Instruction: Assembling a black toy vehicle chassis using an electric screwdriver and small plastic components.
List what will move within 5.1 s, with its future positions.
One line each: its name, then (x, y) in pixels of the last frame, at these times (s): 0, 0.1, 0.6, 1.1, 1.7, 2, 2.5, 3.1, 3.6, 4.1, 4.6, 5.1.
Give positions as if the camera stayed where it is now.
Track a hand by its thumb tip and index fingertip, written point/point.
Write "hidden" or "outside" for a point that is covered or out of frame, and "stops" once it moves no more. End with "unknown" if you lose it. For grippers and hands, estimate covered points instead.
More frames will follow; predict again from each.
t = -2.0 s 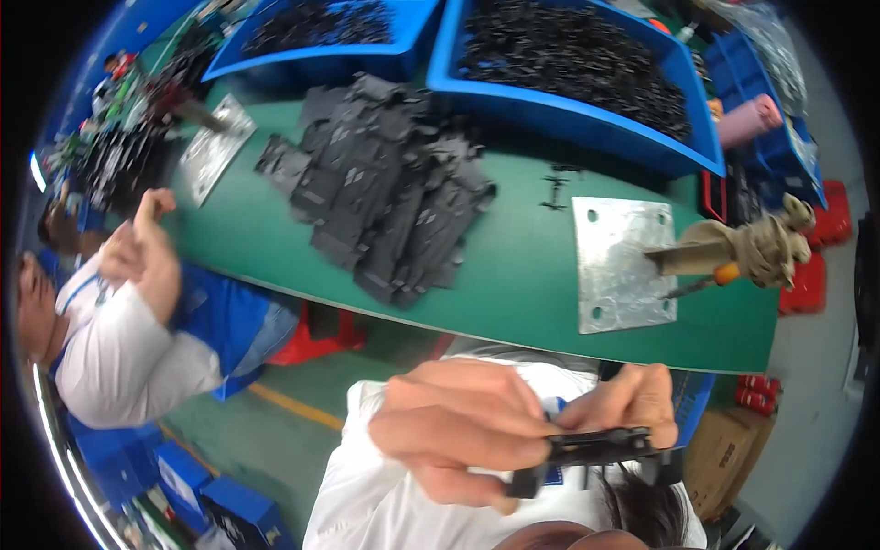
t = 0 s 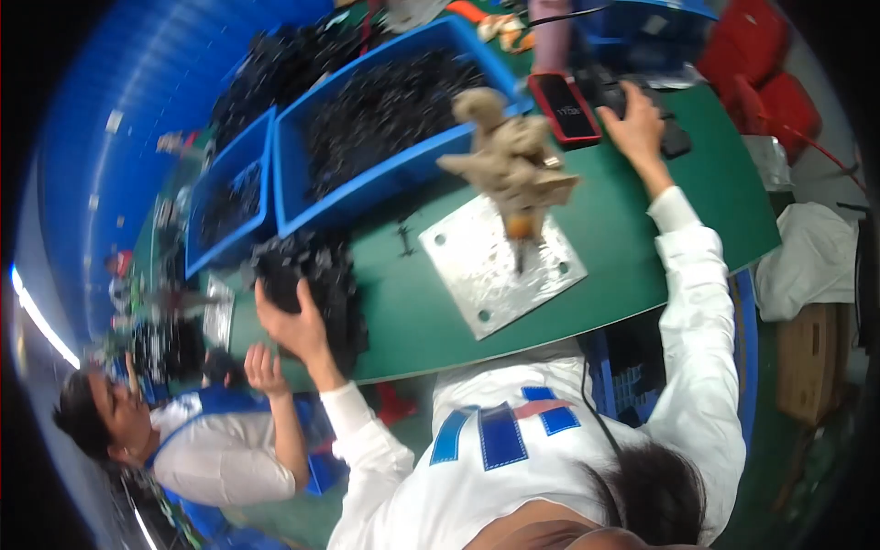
black toy vehicle chassis: (615, 99) (619, 90) hidden hidden (624, 122) stops
black toy vehicle chassis: hidden hidden (660, 142) (640, 208) (661, 290) (582, 350) (537, 377) (472, 355) (408, 319) (426, 334) (438, 339) (437, 344)
small black plastic axle piece: (404, 241) (404, 241) (404, 241) (424, 218) (411, 249) (413, 269) (417, 305) (416, 292) (387, 287) (354, 281) (379, 300) (377, 315)
left hand: (299, 284)/(260, 284) (307, 275)/(263, 275) (356, 271)/(332, 261) (423, 229)/(420, 216) (420, 256)/(402, 248) (414, 259)/(407, 251) (416, 291)/(401, 280) (421, 300)/(407, 290) (407, 300)/(399, 285) (360, 293)/(354, 281) (380, 310)/(372, 295) (376, 328)/(374, 312)
right hand: (603, 112)/(623, 86) (617, 105)/(640, 85) (645, 154)/(665, 129) (635, 214)/(650, 182) (671, 264)/(642, 275) (589, 348)/(576, 341) (524, 360)/(500, 359) (456, 344)/(446, 342) (419, 325)/(416, 305) (439, 335)/(434, 314) (443, 343)/(440, 299) (442, 337)/(441, 287)

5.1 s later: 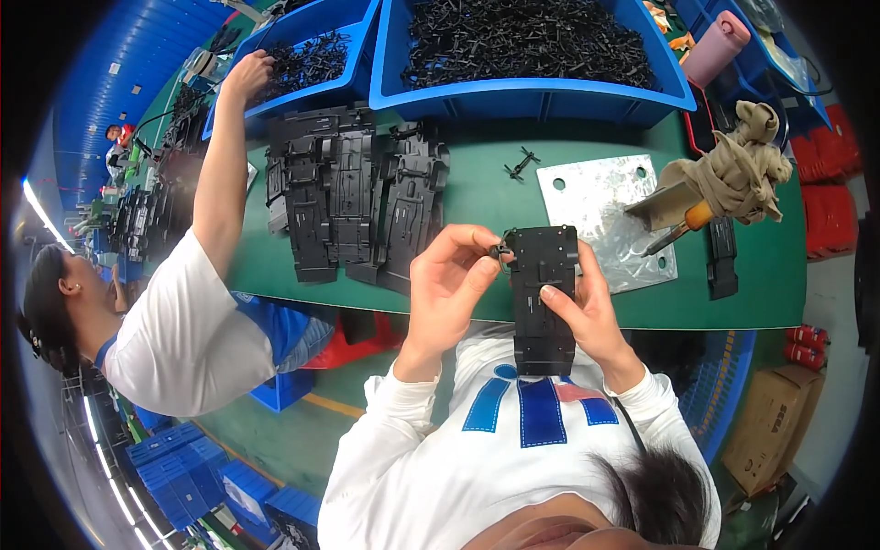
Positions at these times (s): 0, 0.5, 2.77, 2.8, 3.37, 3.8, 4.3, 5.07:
black toy vehicle chassis: (543, 300) (558, 292) (552, 232) stops
small black plastic axle piece: (502, 247) (496, 226) stops
small clear plastic bag with label: hidden hidden (800, 78) (799, 74) (777, 52) hidden hidden (780, 43)
left hand: (496, 263)/(495, 242) (493, 237)/(481, 235) (509, 284)/(487, 264) (508, 284)/(485, 265) (506, 285)/(488, 272) (507, 284)/(487, 272) (507, 280)/(488, 268) (503, 283)/(495, 266)
right hand: (543, 292)/(551, 236) (555, 281)/(573, 235) unknown

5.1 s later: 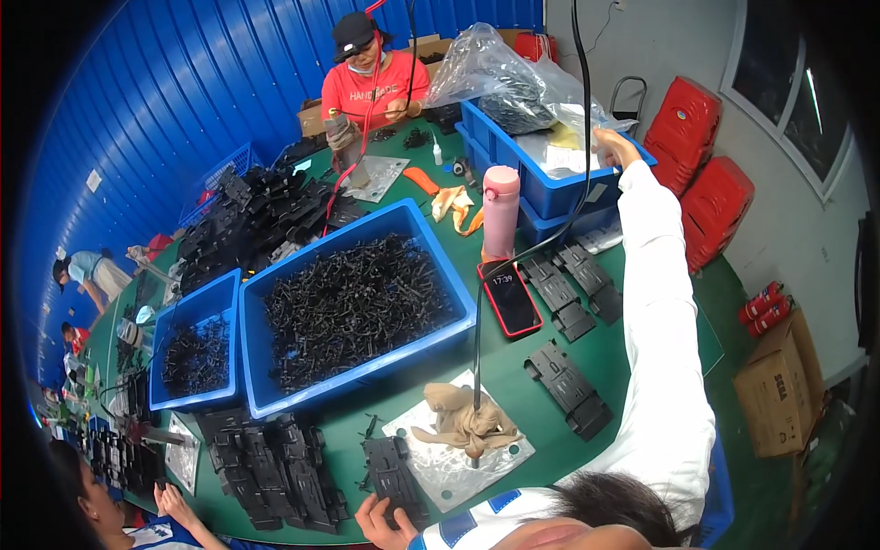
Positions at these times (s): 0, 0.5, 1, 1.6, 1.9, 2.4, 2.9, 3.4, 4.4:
small clear plastic bag with label: (577, 117) (621, 78) (626, 63) (600, 93) (533, 90) (439, 135) (414, 128) (392, 138) (357, 94)
large clear plastic bag with label: (571, 146) (605, 111) (612, 96) (592, 114) (540, 101) (486, 96) (560, 76) (643, 102) (586, 112)
left hand: (398, 508)/(385, 499) (398, 507)/(385, 503) (400, 505)/(386, 499) (391, 501)/(376, 488) (332, 482)/(317, 471) (445, 178)/(416, 150) (392, 133)/(388, 133) (373, 146)/(368, 150) (417, 186)/(415, 169)
right hand: (593, 124)/(592, 133) (649, 70)/(631, 75) (693, 72)/(670, 69) (667, 77)/(639, 73) (617, 77)/(586, 82) (495, 82)/(475, 93) (637, 76)/(613, 71) (676, 107)/(658, 98) (551, 134)/(546, 149)

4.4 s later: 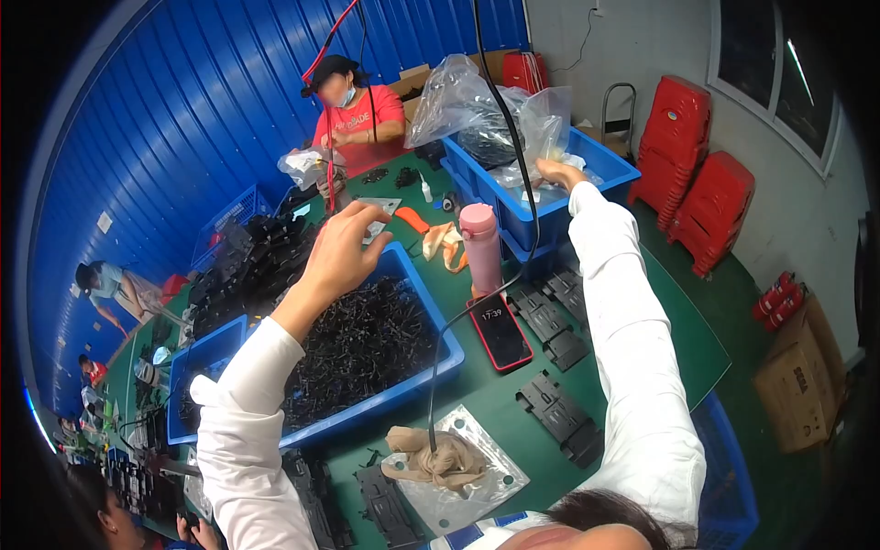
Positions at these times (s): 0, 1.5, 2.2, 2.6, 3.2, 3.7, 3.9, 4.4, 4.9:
large clear plastic bag with label: (543, 135) (459, 142) (423, 146) (394, 173) (369, 201) (356, 206) (356, 204) (401, 171) (498, 83)
small crumpled plastic packet: hidden hidden hidden (547, 180) (545, 173) (571, 145) (553, 156) (543, 181) (543, 181)
left hand: (372, 244)/(369, 228) (429, 188)/(426, 188) (347, 127)/(393, 143) (375, 190)/(361, 182) (340, 213)/(326, 202) (326, 211)/(309, 202) (325, 210)/(311, 199) (397, 179)/(395, 157) (390, 182)/(385, 151)
right hand: (513, 163)/(512, 178) (515, 80)/(473, 89) (424, 173)/(443, 197) (494, 155)/(507, 161) (563, 192)/(567, 192) (560, 144)/(570, 143) (542, 154)/(562, 139) (428, 222)/(421, 141) (524, 117)/(519, 94)

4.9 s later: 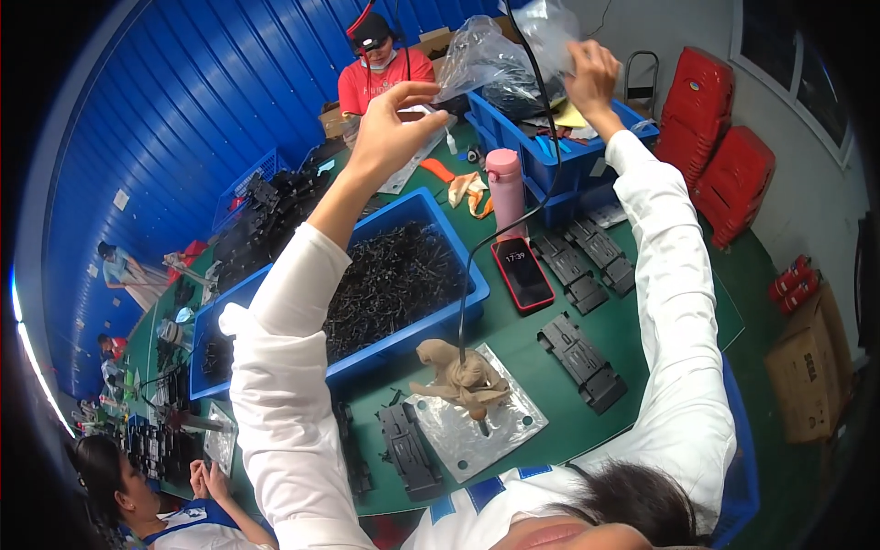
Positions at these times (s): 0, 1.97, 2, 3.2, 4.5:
black toy vehicle chassis: (410, 450) (402, 453) (402, 449) (430, 487) (411, 490)
small black plastic axle piece: (385, 455) hidden hidden (396, 442) (400, 469)
large clear plastic bag with label: (545, 39) (519, 168) (519, 168) hidden hidden
left hand: (444, 116)/(439, 89) (404, 465)/(376, 450) (404, 464)/(378, 451) (390, 452)/(384, 447) (397, 482)/(389, 474)
right hand: (570, 71)/(565, 49) (438, 489)/(428, 463) (435, 484)/(425, 457) (433, 482)/(434, 452) (425, 488)/(417, 449)

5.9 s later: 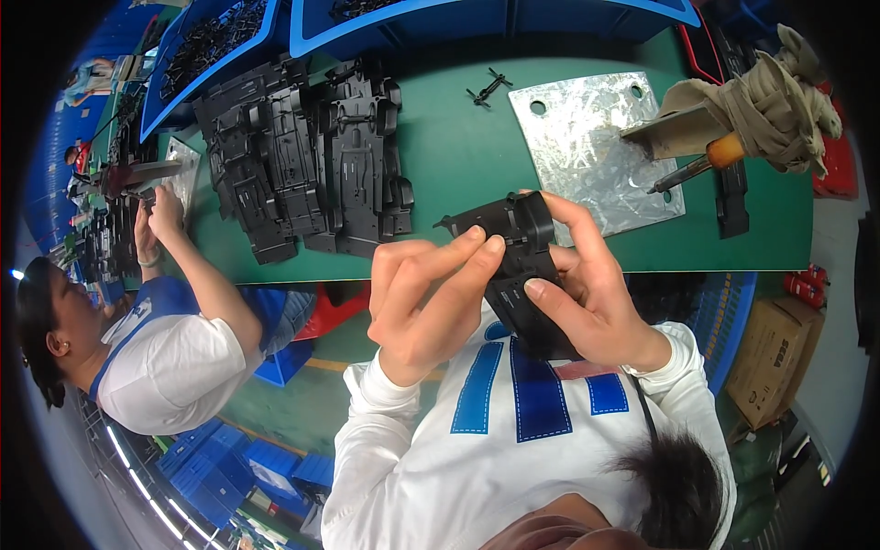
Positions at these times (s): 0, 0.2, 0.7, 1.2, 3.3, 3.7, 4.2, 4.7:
black toy vehicle chassis: (520, 272) (519, 272) (518, 276) (522, 277) (542, 268) (534, 263) (518, 260) (525, 249)
left hand: (472, 258)/(494, 238) (468, 253)/(486, 235) (474, 256)/(491, 239) (470, 264)/(492, 242) (512, 264)/(520, 228) (512, 269)/(479, 219) (505, 273)/(491, 230) (502, 269)/(487, 220)
right hand: (532, 286)/(532, 194) (534, 286)/(534, 194) (535, 291)/(534, 192) (537, 292)/(537, 194) (573, 207)/(560, 203) (566, 215)/(553, 203) (523, 242)/(540, 173) (504, 277)/(505, 247)

